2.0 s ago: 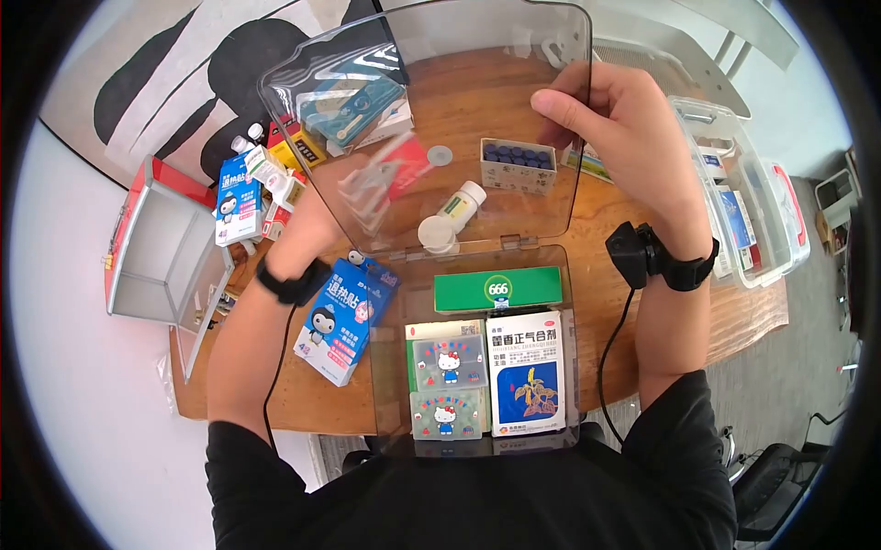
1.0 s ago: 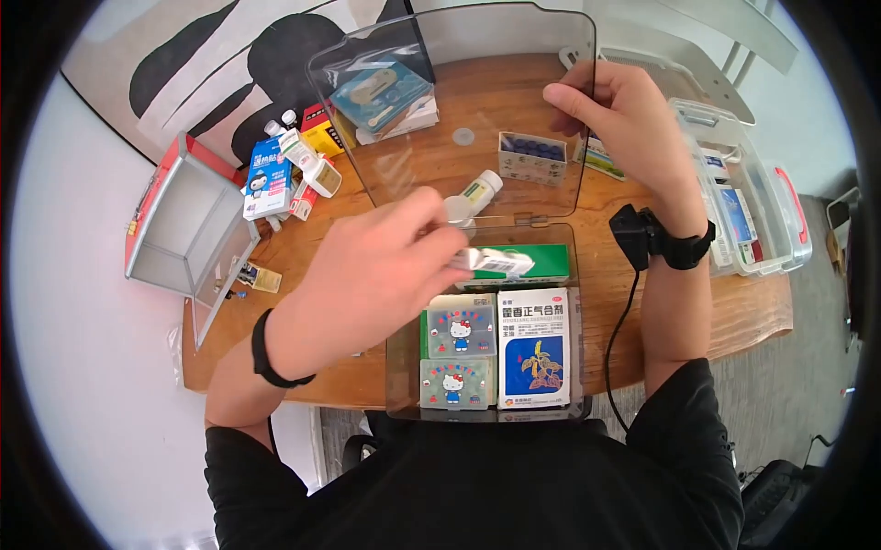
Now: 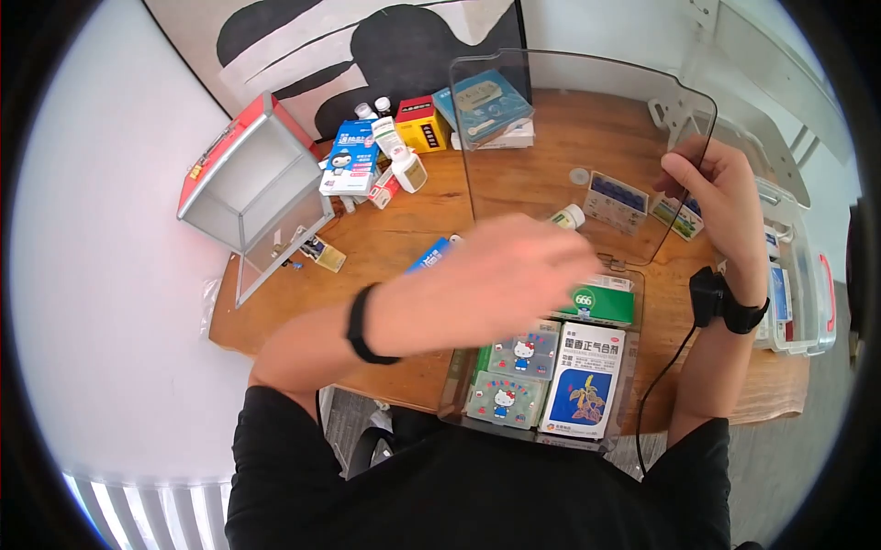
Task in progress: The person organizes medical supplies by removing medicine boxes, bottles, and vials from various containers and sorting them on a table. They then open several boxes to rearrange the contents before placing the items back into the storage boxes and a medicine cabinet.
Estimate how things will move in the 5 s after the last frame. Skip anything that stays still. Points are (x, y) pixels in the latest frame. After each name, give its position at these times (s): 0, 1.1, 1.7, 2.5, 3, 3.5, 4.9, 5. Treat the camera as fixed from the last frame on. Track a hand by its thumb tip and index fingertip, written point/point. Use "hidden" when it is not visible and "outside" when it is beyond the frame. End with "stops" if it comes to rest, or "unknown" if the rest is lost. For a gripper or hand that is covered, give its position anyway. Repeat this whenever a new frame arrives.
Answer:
translucent gray lidded storage box: (545, 349) (563, 343) (562, 346) (565, 350) (551, 350) (547, 349) (601, 361) (598, 361)
white pill bottle with green label: (567, 219) (563, 205) (531, 286) (536, 293) (503, 304) stops
left hand: (560, 297)/(585, 270) (563, 231)/(563, 204) (509, 305)/(528, 277) (515, 307)/(530, 280) (506, 448)/(543, 381) (469, 468)/(481, 411) (497, 436)/(518, 363) (491, 445)/(518, 371)
right hand: (663, 156)/(664, 165) (686, 169)/(684, 182) (677, 161)/(676, 171) (677, 162)/(676, 171) (680, 161)/(676, 167) (699, 269)/(697, 253) (673, 413)/(689, 371) (663, 412)/(681, 369)

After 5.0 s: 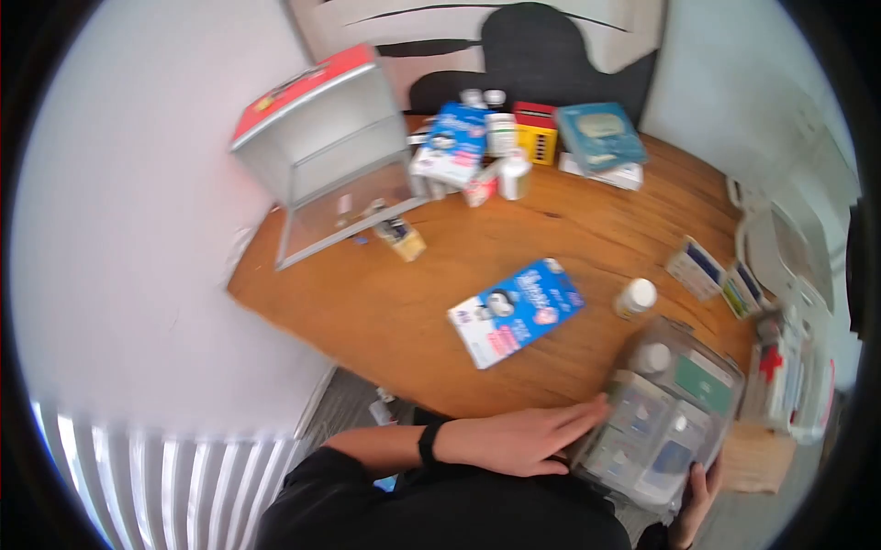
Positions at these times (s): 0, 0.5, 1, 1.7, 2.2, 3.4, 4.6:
translucent gray lidded storage box: (659, 412) (666, 419) (663, 420) (663, 419) (665, 418) (735, 371) (725, 370)
left hand: (556, 478)/(602, 412) (559, 477)/(597, 404) (556, 476)/(595, 402) (557, 477)/(598, 400) (558, 477)/(596, 403) (676, 437)/(711, 362) (488, 412)/(458, 407)
right hand: (693, 467)/(709, 432) (695, 464)/(713, 423) (696, 462)/(711, 424) (697, 462)/(711, 423) (698, 463)/(714, 423) (722, 446)/(750, 411) (608, 439)/(619, 453)

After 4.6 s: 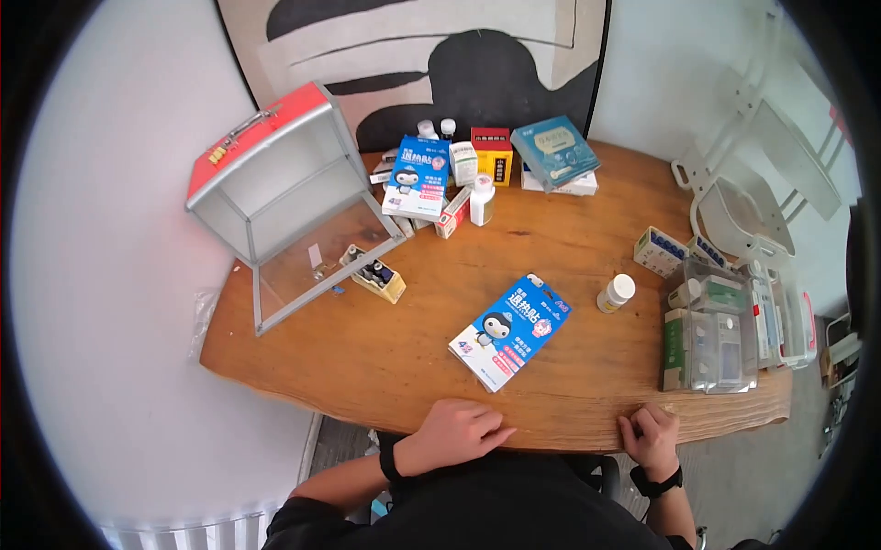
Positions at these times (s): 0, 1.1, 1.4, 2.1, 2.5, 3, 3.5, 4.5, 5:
blue penguin fever patch box: (509, 331) (501, 318) (486, 196) (461, 159) (420, 201) (408, 353) (414, 354) (281, 182) (285, 180)
blue penguin fever patch box: (417, 177) (417, 177) (417, 173) (394, 167) (394, 231) (396, 321) (396, 326) hidden hidden
left hand: (510, 429)/(482, 433) (468, 323)/(451, 286) (412, 183)/(386, 178) (384, 191)/(380, 185) (424, 231)/(405, 203) (436, 379)/(414, 334) (437, 380)/(413, 335) (285, 192)/(276, 179) (294, 194)/(284, 187)
right hand: (622, 421)/(636, 429) (500, 315)/(495, 306) (504, 178)/(495, 173) (477, 142)/(469, 139) (421, 185)/(443, 138) (429, 360)/(415, 314) (433, 363)/(411, 320) (432, 313)/(417, 267) (427, 309)/(419, 267)

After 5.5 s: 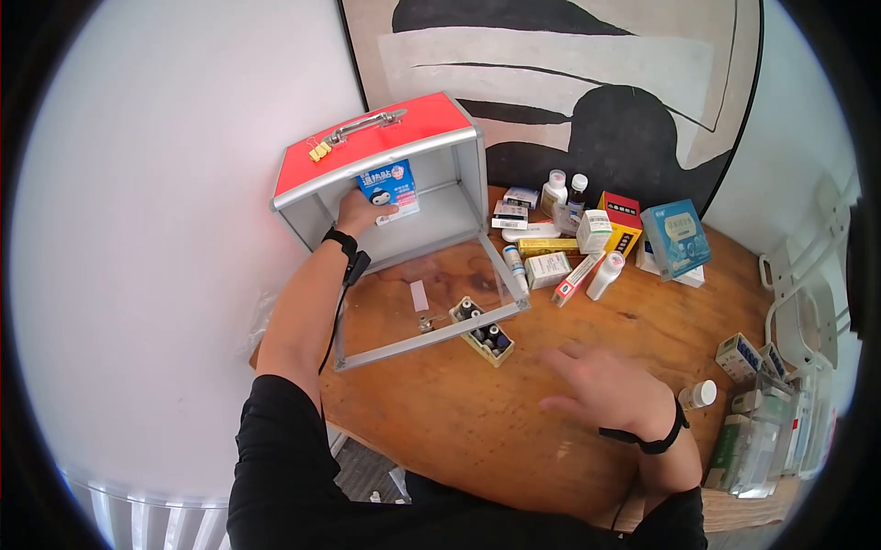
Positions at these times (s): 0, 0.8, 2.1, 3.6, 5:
flat teal medicine box: (676, 238) (677, 236) (479, 275) (406, 210) (381, 218)
left hand: (396, 210)/(382, 198) (373, 296)/(356, 249) (448, 304)/(451, 278) (389, 218)/(383, 213) (365, 218)/(341, 184)
right hand: (548, 403)/(545, 358) (695, 213)/(719, 209) (513, 278)/(521, 255) (480, 419)/(483, 389) (483, 428)/(468, 392)

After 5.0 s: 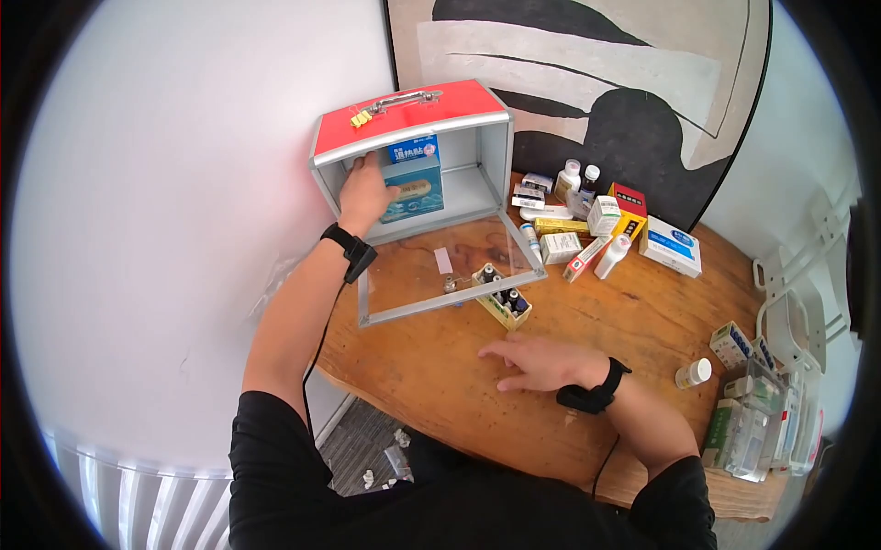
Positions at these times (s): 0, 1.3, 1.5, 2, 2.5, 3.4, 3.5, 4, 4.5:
blue penguin fever patch box: (413, 150) (413, 150) (413, 150) (413, 150) (413, 150) (439, 158) (440, 158) (438, 157) (432, 160)
flat teal medicine box: (409, 188) (393, 177) (393, 176) (392, 175) (398, 176) (401, 202) stops
left hand: (394, 187)/(373, 154) (370, 149)/(366, 136) (368, 156)/(365, 136) (403, 177)/(387, 137) (416, 177)/(404, 134) (425, 160)/(410, 126) (425, 152)/(413, 119) (426, 157)/(415, 125) (424, 146)/(410, 115)

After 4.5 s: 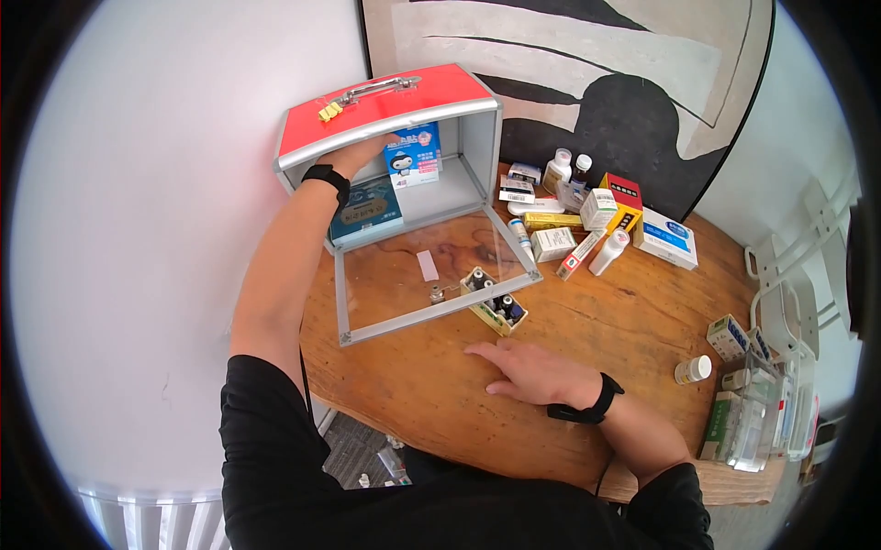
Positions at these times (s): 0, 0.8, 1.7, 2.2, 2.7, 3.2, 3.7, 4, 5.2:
blue penguin fever patch box: (413, 155) (406, 156) (409, 156) (417, 201) (416, 196) (412, 164) (408, 157) (410, 157) (417, 153)
flat teal medicine box: (366, 212) (366, 212) (377, 216) (377, 198) (344, 174) (347, 175) (357, 170) (357, 166) (357, 162)
left hand: (401, 138)/(385, 105) (423, 155)/(421, 151) (392, 226)/(376, 194) (377, 221)/(366, 210) (358, 164)/(356, 157) (355, 148)/(355, 135) (366, 133)/(367, 122) (365, 138)/(367, 123) (384, 146)/(386, 123)
right hand: (491, 390)/(470, 349) (491, 390)/(472, 350) (491, 389)/(469, 346) (425, 223)/(423, 210) (435, 234)/(418, 193) (427, 143)/(422, 139) (405, 135)/(417, 123) (412, 143)/(424, 124) (693, 222)/(701, 199)

